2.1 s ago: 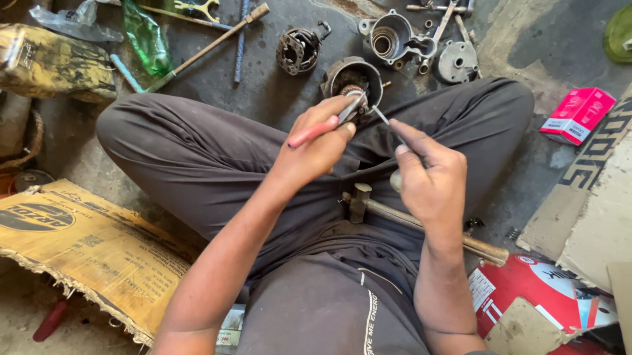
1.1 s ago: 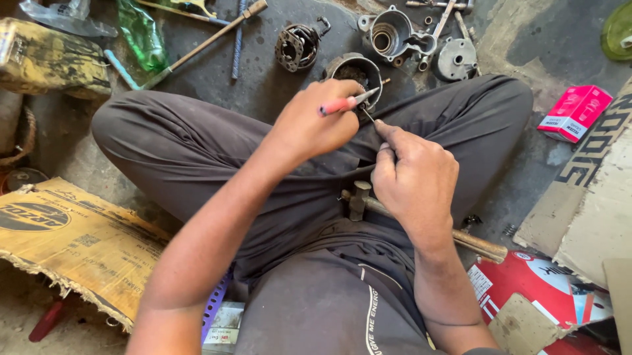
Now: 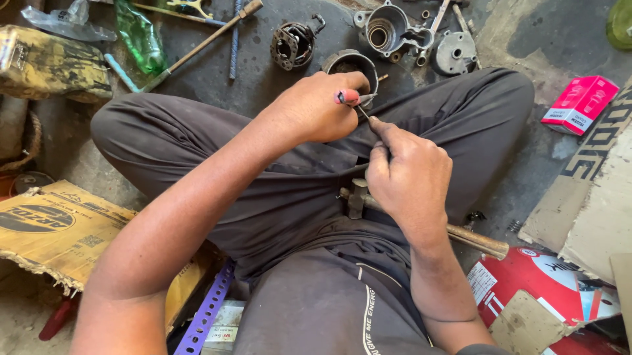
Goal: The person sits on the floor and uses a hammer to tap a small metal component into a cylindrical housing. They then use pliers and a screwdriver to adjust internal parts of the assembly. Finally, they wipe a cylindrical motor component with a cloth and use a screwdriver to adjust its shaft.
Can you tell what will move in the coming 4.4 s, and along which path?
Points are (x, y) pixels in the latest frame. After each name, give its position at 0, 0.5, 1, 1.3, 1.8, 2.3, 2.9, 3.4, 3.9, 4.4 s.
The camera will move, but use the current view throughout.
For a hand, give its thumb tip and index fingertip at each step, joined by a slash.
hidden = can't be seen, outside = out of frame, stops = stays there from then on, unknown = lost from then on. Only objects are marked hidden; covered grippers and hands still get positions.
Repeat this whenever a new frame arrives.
red-handled needle-nose pliers: (353, 99) (348, 108) (343, 113) (346, 114) (354, 119) (343, 115) (338, 115) (326, 110) (337, 116) (326, 110)
screwdriver with rounded pale handle: (367, 116) (374, 120) (370, 121) (367, 119) (361, 118) (356, 117) (354, 122) (346, 115) (352, 117) (348, 113)
left hand: (352, 106)/(363, 92) (348, 114)/(363, 93) (347, 116)/(361, 91) (347, 118)/(358, 89) (357, 115)/(363, 94) (349, 116)/(355, 94) (346, 118)/(352, 91) (334, 112)/(341, 84) (343, 116)/(348, 88) (335, 110)/(340, 85)
right hand: (380, 142)/(370, 119) (384, 143)/(377, 119) (383, 143)/(376, 120) (379, 139)/(371, 118) (370, 126)/(373, 132) (345, 149)/(351, 119) (350, 154)/(351, 127) (348, 147)/(346, 118) (348, 153)/(352, 116) (354, 140)/(351, 115)

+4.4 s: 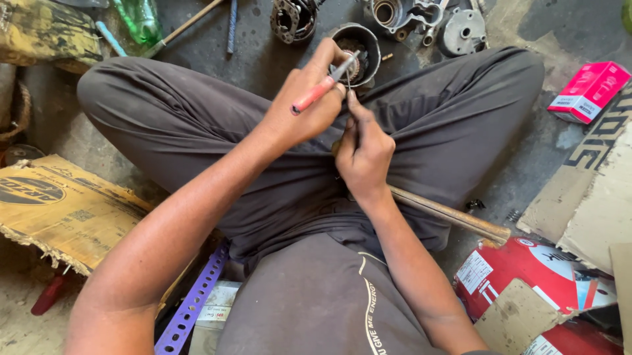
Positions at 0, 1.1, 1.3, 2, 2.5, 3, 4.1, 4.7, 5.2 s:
red-handled needle-nose pliers: (326, 85) (331, 91) (333, 92) (321, 89) (324, 95) (337, 96) (333, 98) (342, 101) (333, 94)
screwdriver with rounded pale handle: (350, 89) (361, 91) (359, 90) (350, 90) (357, 91) (367, 105) (394, 98) (365, 88) (358, 87)
left hand: (336, 85)/(342, 59) (345, 88)/(354, 61) (349, 88)/(360, 60) (338, 82)/(349, 56) (343, 86)/(350, 56) (353, 91)/(362, 61) (355, 90)/(362, 58) (357, 98)/(363, 65) (349, 87)/(357, 58)
right hand: (354, 118)/(352, 91) (372, 116)/(367, 92) (358, 124)/(359, 95) (357, 120)/(353, 91) (365, 114)/(361, 93) (370, 107)/(366, 78) (392, 101)/(389, 81) (369, 105)/(367, 90) (368, 102)/(362, 82)

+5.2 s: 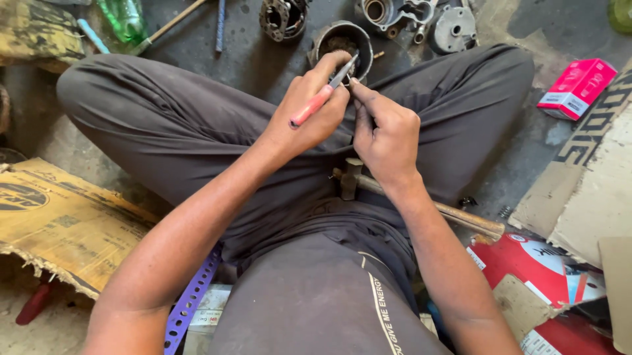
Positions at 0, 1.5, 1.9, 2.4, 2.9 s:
red-handled needle-nose pliers: (325, 93) (332, 98) (324, 96) (326, 98) (315, 108)
screwdriver with rounded pale handle: (350, 86) (369, 97) (357, 89) (369, 104) (340, 102)
left hand: (341, 86)/(348, 56) (352, 92)/(359, 59) (343, 89)/(350, 58) (345, 92)/(352, 61) (332, 97)/(336, 62)
right hand: (360, 101)/(354, 80) (371, 103)/(369, 86) (360, 95)/(359, 84) (365, 98)/(365, 84) (342, 109)/(344, 87)

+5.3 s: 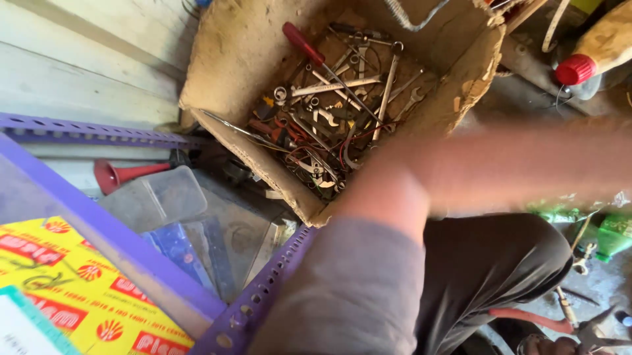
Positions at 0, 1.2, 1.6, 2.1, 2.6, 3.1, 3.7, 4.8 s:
red-handled needle-nose pliers: (573, 330) (471, 255) (471, 251) (484, 260) (513, 294) (463, 276) (446, 290) outside
screwdriver with rounded pale handle: hidden (450, 330) (445, 328) (427, 307) outside outside outside outside
right hand: (537, 300)/(533, 275) (490, 295)/(484, 275) (483, 290)/(478, 274) (454, 279)/(465, 280) outside outside outside outside

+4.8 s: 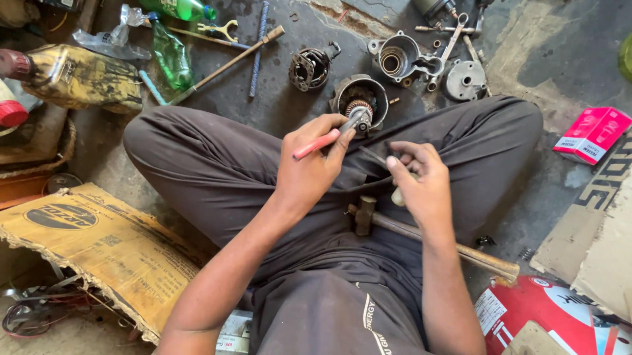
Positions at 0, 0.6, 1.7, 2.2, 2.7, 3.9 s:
red-handled needle-nose pliers: (331, 136) (333, 140) (340, 141) (352, 145) (355, 136) (345, 142)
screwdriver with rounded pale handle: (393, 173) (414, 173) (392, 150) (370, 135) hidden hidden
left hand: (352, 131)/(344, 120) (356, 137)/(350, 127) (353, 137)/(355, 116) (357, 142)/(359, 118) (359, 132)/(360, 117) (354, 139)/(350, 120)
right hand: (388, 162)/(392, 145) (413, 169)/(415, 148) (393, 157)/(392, 140) (374, 150)/(373, 133) (365, 150)/(371, 144) (344, 153)/(365, 128)

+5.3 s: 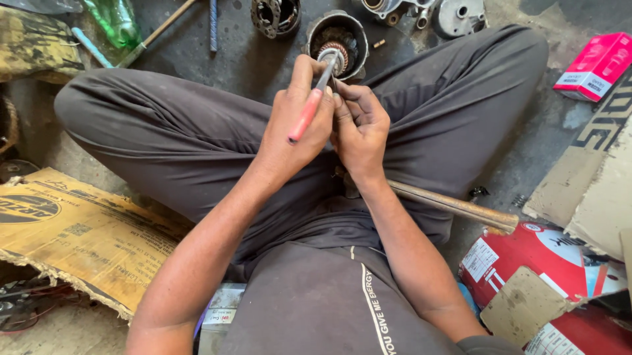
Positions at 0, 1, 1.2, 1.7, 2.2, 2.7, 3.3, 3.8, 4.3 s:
red-handled needle-nose pliers: (315, 97) (310, 89) (310, 89) (304, 83) (303, 85) (316, 90) (322, 91) (317, 92) (312, 93)
screwdriver with rounded pale handle: (336, 94) (336, 73) (336, 72) (330, 77) (332, 69) (337, 80) (344, 81) stops
left hand: (328, 90)/(324, 71) (323, 84)/(319, 68) (324, 83)/(318, 67) (316, 78)/(312, 61) (317, 80)/(311, 62) (326, 85)/(318, 62) (331, 89)/(325, 68) (327, 86)/(321, 67) (324, 84)/(317, 68)
right hand: (336, 97)/(334, 86) (344, 87)/(336, 66) (344, 86)/(337, 70) (334, 81)/(331, 70) (338, 74)/(335, 58) (343, 85)/(340, 78) (353, 92)/(346, 77) (346, 88)/(346, 77) (347, 79)/(348, 70)

